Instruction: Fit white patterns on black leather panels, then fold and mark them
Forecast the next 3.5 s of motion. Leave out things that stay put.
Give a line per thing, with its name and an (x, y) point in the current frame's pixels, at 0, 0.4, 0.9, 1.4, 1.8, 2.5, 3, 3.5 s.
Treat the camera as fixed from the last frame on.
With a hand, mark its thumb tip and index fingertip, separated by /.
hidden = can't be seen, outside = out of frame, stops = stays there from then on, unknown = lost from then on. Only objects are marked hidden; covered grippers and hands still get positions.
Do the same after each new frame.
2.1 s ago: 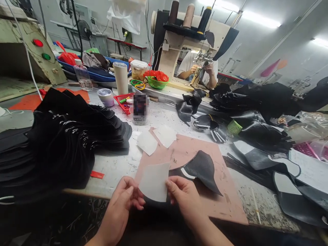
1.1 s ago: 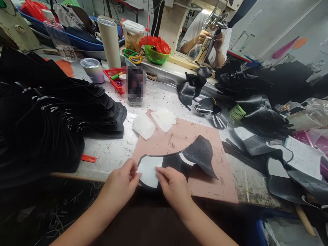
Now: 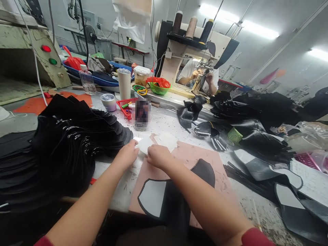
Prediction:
black leather panel: (177, 198) (177, 198) (177, 198) (196, 182) (199, 180) (197, 180) (195, 178) (195, 179)
white pattern piece: (145, 145) (158, 140) (228, 157) (219, 165) (233, 164) (217, 167) (213, 163) (210, 163)
left hand: (138, 149)/(138, 146) (145, 134)/(142, 133) (186, 143)/(185, 142) (203, 164)/(202, 160) (209, 159)/(206, 160) (206, 164)/(202, 159) (199, 161)/(198, 158) (197, 160)/(198, 160)
right hand: (150, 156)/(149, 157) (174, 144)/(172, 146) (238, 163)/(236, 165) (222, 173)/(220, 169) (232, 174)/(229, 167) (220, 170)/(218, 170) (217, 167)/(212, 164) (215, 166)/(208, 161)

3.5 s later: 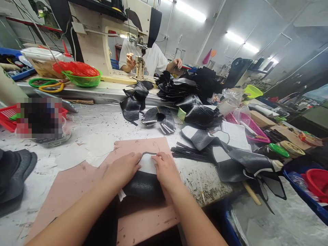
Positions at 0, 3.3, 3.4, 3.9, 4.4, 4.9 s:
black leather panel: hidden hidden outside (114, 219) (110, 233) (110, 233)
white pattern piece: hidden (94, 158) (94, 158) (94, 158) (96, 155) (111, 127)
right hand: (157, 164)/(150, 160) outside/(111, 230) outside/(106, 220) (149, 202)/(152, 185) (107, 157)/(105, 160) (115, 131)/(114, 130)

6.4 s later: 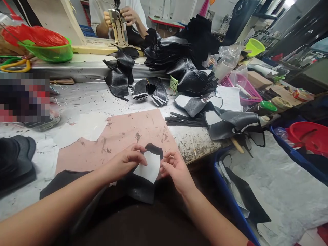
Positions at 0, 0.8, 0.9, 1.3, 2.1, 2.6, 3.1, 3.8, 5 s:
black leather panel: (115, 188) (120, 183) (120, 183) (120, 181) (110, 183) (87, 174) (87, 174) (87, 174) (109, 165)
white pattern piece: (148, 167) (151, 158) (151, 157) (151, 158) (148, 162) (141, 137) stops
white pattern piece: (67, 135) (67, 135) (67, 135) (67, 135) (67, 135) (75, 140) (49, 153) (69, 220) (82, 185)
left hand: (142, 160)/(145, 168) (141, 155)/(139, 157) (140, 154)/(139, 157) (141, 154)/(139, 156) (103, 196)/(113, 180) (67, 156)/(70, 148) outside/(11, 162) (46, 232)/(55, 209) (59, 190)/(50, 190)
right hand: (159, 164)/(165, 158) (161, 155)/(158, 155) (161, 155)/(158, 155) (160, 156)/(158, 158) (147, 155)/(145, 154) (80, 142)/(79, 142) (82, 141)/(76, 141) (72, 207)/(71, 206) (87, 179)/(84, 182)

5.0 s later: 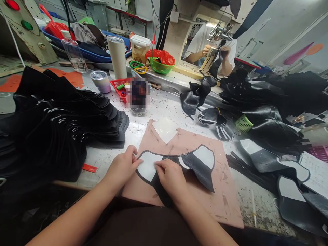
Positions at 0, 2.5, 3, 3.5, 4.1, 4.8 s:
black leather panel: (180, 165) (169, 105) stops
white pattern piece: (149, 165) (153, 96) stops
white pattern piece: (166, 129) (159, 129) (159, 130) (159, 128) (114, 149) (161, 165)
right hand: (158, 165)/(154, 165) (166, 124)/(161, 123) (165, 132)/(162, 120) (163, 133)/(163, 120) (126, 145)/(127, 148) unknown

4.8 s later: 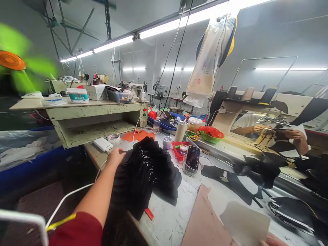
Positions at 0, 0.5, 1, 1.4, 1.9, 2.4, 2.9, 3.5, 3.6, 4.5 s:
white pattern piece: (245, 240) outside outside outside outside outside outside outside outside outside
black leather panel: (126, 157) (135, 142) (170, 189) outside outside outside outside outside outside outside
left hand: (128, 145)/(127, 144) (137, 138)/(133, 137) unknown

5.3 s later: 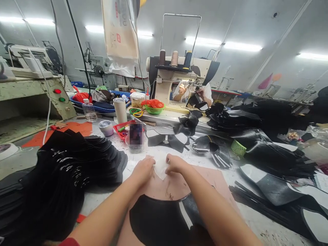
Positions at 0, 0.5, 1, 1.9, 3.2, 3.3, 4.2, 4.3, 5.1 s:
white pattern piece: (160, 166) (157, 164) (164, 163) (189, 143) (149, 217) (149, 217) (149, 227) (149, 220) (148, 214)
left hand: (151, 167)/(155, 167) (148, 167)/(154, 167) (154, 167)/(154, 165) (157, 168)/(156, 164) (138, 217)/(137, 219) (137, 217)/(137, 220) (137, 218)/(130, 218) (137, 212)/(131, 213) (137, 206)/(134, 208)
right hand: (168, 172)/(167, 163) (161, 178)/(156, 175) (181, 151)/(176, 149) (191, 145)/(193, 149) (159, 219)/(154, 219) (161, 218)/(155, 218) (159, 221)/(165, 218) (159, 216)/(161, 216) (159, 209)/(156, 209)

